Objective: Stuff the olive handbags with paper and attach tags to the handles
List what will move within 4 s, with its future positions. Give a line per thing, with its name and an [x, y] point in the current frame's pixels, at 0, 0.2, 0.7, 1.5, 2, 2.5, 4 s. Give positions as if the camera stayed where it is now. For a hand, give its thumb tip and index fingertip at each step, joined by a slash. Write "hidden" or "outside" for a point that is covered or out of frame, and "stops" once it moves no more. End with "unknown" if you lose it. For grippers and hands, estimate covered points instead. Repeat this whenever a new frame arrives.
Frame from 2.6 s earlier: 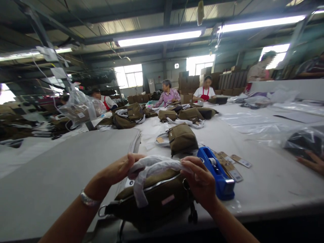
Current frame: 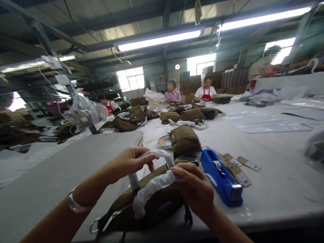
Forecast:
olive handbag with white-wrapped handles and charm: [151, 201] [150, 204] [142, 209] [144, 192] [140, 198] [138, 191] [139, 204]
left hand: [158, 155]/[155, 167] [162, 159]/[160, 176] [145, 146]/[153, 152] [171, 200]/[182, 207] [141, 176]/[145, 163] [144, 164]/[148, 186] [143, 162]/[142, 178]
right hand: [179, 176]/[171, 170] [174, 161]/[164, 156] [176, 162]/[170, 153] [183, 162]/[177, 157] [174, 153]/[163, 158] [167, 164]/[155, 169] [160, 162]/[153, 154]

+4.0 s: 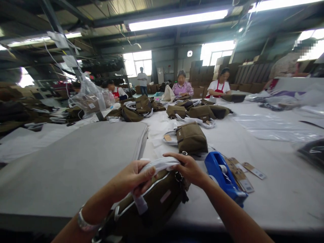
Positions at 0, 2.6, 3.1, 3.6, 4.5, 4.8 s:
olive handbag with white-wrapped handles and charm: [151, 204] hidden hidden [143, 163] [153, 203] [153, 199]
white serrated paper tie strip: hidden hidden hidden hidden [187, 150] [176, 161]
white tissue paper sheet: hidden [151, 133] [154, 134] [147, 140] hidden hidden
right hand: [170, 164]/[164, 154] [159, 143]/[160, 142] [157, 146]/[157, 143] [155, 124]/[154, 127] [196, 146]/[195, 145] [196, 152]/[195, 151]

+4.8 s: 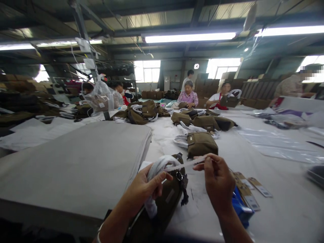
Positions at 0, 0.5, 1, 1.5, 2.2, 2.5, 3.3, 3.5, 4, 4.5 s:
olive handbag with white-wrapped handles and charm: [161, 199] [164, 195] [165, 197] [163, 201] [166, 204] [167, 204] [168, 199] [170, 203] [171, 195] [163, 188]
white serrated paper tie strip: [185, 165] [178, 180] [180, 193] [169, 170] [177, 179] [167, 168] [171, 165] [167, 170] [176, 180] [162, 159]
left hand: [168, 171]/[169, 173] [173, 180]/[171, 181] [166, 168]/[164, 163] [156, 161]/[156, 153] [163, 164]/[162, 161] [164, 163]/[163, 160] [168, 164]/[166, 158] [165, 163]/[161, 155] [168, 179]/[162, 161] [161, 155]/[167, 141]
right hand: [205, 158]/[203, 157] [188, 178]/[176, 181] [177, 182]/[174, 189] [168, 173]/[167, 184] [177, 183]/[174, 181] [173, 168]/[170, 174] [175, 167]/[174, 161] [178, 174]/[168, 175] [184, 173]/[183, 160] [188, 177]/[183, 167]

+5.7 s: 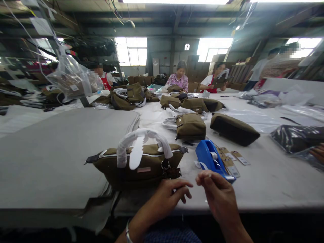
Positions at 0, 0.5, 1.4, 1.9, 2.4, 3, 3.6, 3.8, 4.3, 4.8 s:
left hand: [189, 189]/[195, 190] [183, 193]/[182, 204] [165, 175]/[168, 181] [171, 177]/[170, 176] [169, 176]/[166, 174] [168, 176]/[168, 176] [160, 171]/[161, 165] [164, 172]/[161, 165] [165, 172]/[162, 164] [161, 170]/[162, 164]
right hand: [203, 176]/[202, 176] [188, 193]/[179, 184] [179, 178]/[177, 180] [179, 178]/[178, 179] [188, 170]/[185, 169] [180, 168]/[177, 167] [178, 168]/[175, 166] [178, 169]/[174, 167] [179, 163]/[176, 164] [176, 159]/[173, 160]

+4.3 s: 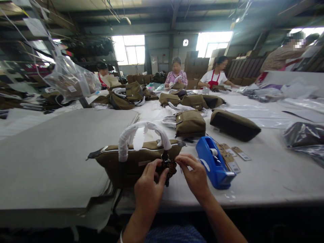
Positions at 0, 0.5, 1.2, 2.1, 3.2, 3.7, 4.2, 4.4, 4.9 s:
left hand: [164, 170]/[161, 162] [160, 169]/[161, 162] [166, 163]/[167, 161] [162, 165]/[159, 160] [162, 169]/[161, 160] [159, 166]/[161, 162] [161, 163]/[163, 160] [161, 161]/[163, 159] [156, 160]/[156, 162]
right hand: [178, 161]/[175, 162] [175, 157]/[172, 158] [177, 162]/[175, 162] [175, 162]/[176, 161] [170, 168]/[166, 166] [169, 165]/[165, 165] [170, 162]/[163, 161] [170, 160]/[164, 160] [180, 164]/[174, 160]

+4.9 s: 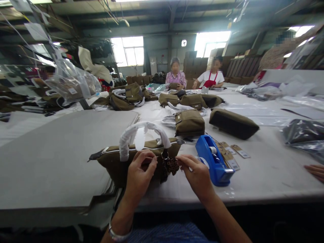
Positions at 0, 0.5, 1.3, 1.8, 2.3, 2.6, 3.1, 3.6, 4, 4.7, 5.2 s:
white tissue paper sheet: hidden hidden hidden hidden hidden hidden hidden hidden hidden [166, 186] [174, 188]
left hand: [156, 158]/[156, 159] [159, 156]/[158, 154] [168, 163]/[168, 157] [169, 163]/[169, 157] [169, 164]/[169, 158] [169, 164]/[169, 158] [168, 164]/[169, 159] [163, 161]/[163, 156] [164, 176]/[160, 169] [163, 156]/[159, 150] [163, 154]/[159, 148]
right hand: [180, 161]/[174, 157] [192, 160]/[191, 157] [174, 161]/[172, 159] [173, 164]/[173, 162] [174, 163]/[173, 161] [172, 163]/[172, 161] [171, 164]/[170, 163] [178, 160]/[176, 156] [170, 173]/[174, 168] [171, 191]/[168, 176] [198, 179]/[193, 176]

